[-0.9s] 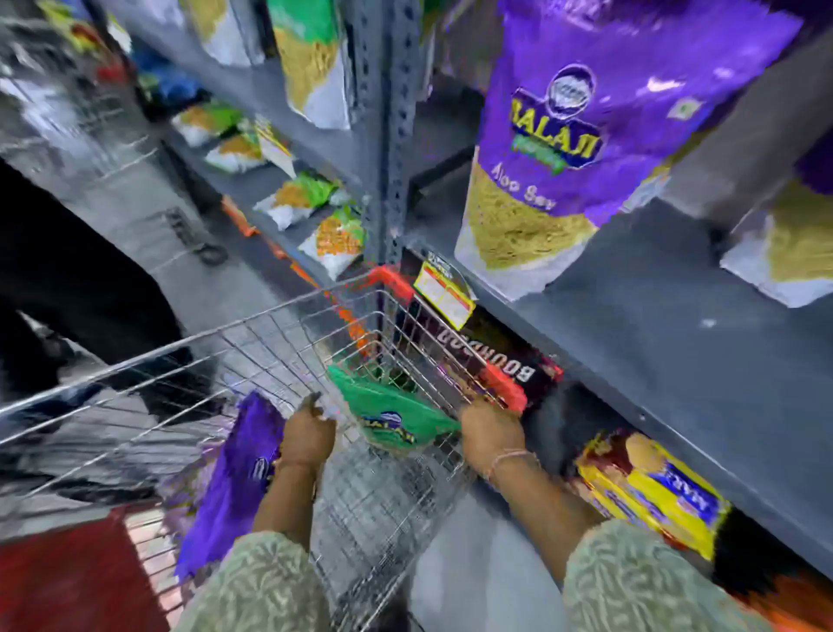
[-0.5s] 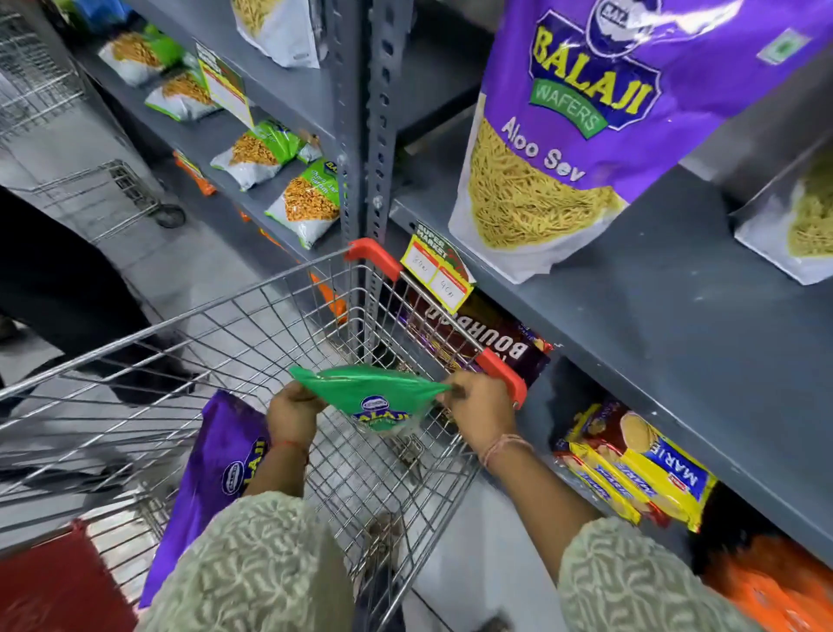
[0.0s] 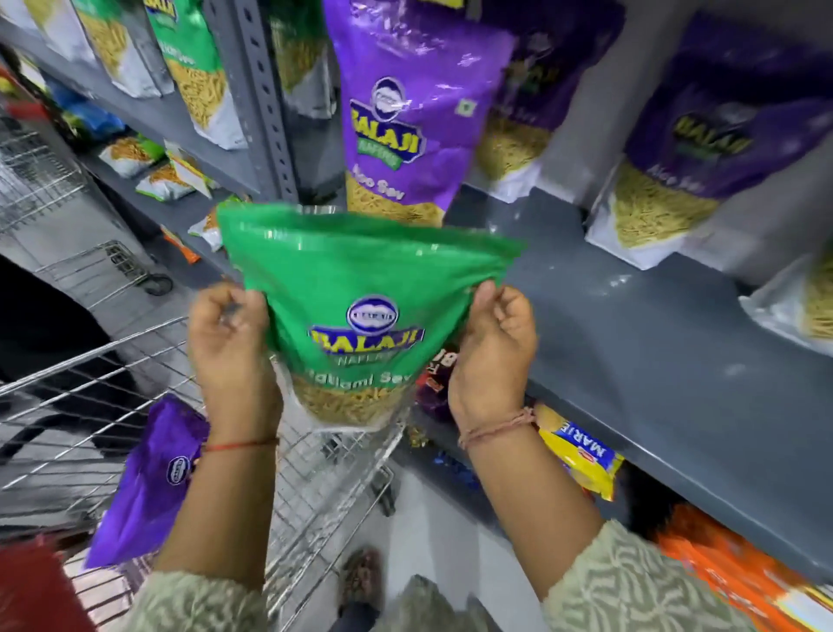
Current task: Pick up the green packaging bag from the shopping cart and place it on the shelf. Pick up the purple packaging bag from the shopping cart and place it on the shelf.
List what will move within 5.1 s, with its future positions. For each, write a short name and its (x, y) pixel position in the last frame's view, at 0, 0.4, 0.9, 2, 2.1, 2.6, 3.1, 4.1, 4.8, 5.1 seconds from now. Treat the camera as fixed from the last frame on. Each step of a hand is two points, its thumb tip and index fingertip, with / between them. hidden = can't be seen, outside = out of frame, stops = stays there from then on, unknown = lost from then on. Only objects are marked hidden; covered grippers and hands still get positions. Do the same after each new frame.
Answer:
green Balaji Ratlami Sev bag: (364, 319) outside outside hidden hidden hidden hidden outside stops
purple Balaji Aloo Sev bag: (156, 478) (156, 478) hidden (170, 467) (170, 481) (194, 486) (264, 321) (652, 206) (609, 250) (607, 252)
left hand: (257, 287)/(252, 299) (712, 252)/(730, 273) outside (162, 465)/(172, 478) (175, 519)/(177, 521) (173, 543)/(175, 552) (171, 360)/(166, 365) (557, 180)/(572, 189) (507, 357)/(504, 308) (493, 361)/(495, 310)
right hand: (477, 285)/(478, 294) outside outside (271, 387)/(276, 374) (237, 405)/(242, 389) (220, 422)/(207, 430) (355, 325)/(349, 330) (730, 252)/(726, 250) (561, 382)/(586, 366) (561, 385)/(587, 368)

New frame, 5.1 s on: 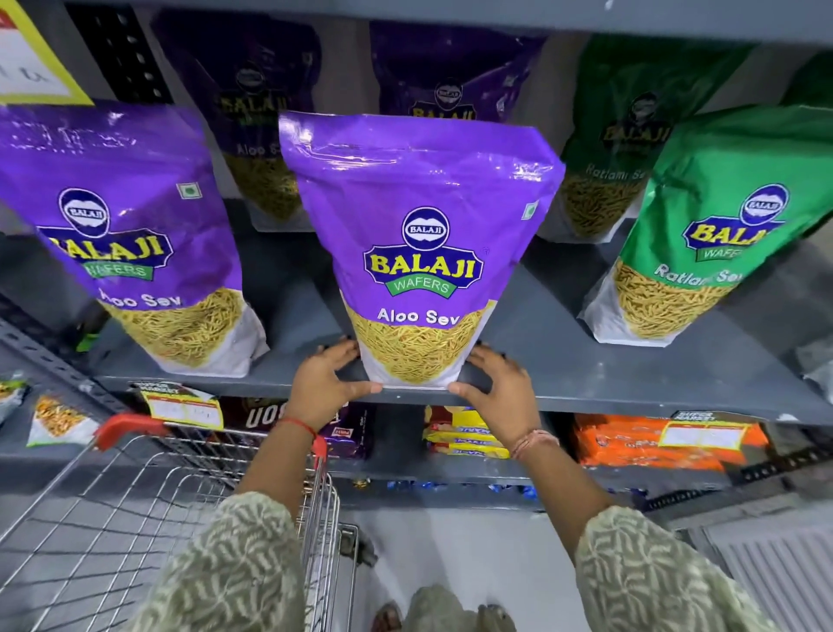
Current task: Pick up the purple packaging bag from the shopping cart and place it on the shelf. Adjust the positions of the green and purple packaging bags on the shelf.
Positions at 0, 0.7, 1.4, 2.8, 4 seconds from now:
green Balaji Ratlami Sev bag: (716, 229) (716, 229) (710, 273) (704, 281) (704, 281)
purple Balaji Aloo Sev bag: (420, 251) (397, 261) stops
left hand: (380, 393)/(358, 341) (569, 374)/(545, 363) (616, 394)/(586, 341) outside/(799, 396) (702, 394)/(602, 320)
right hand: (447, 381)/(460, 352) (682, 361)/(709, 341) (673, 386)/(677, 359) outside (694, 419)/(726, 351)

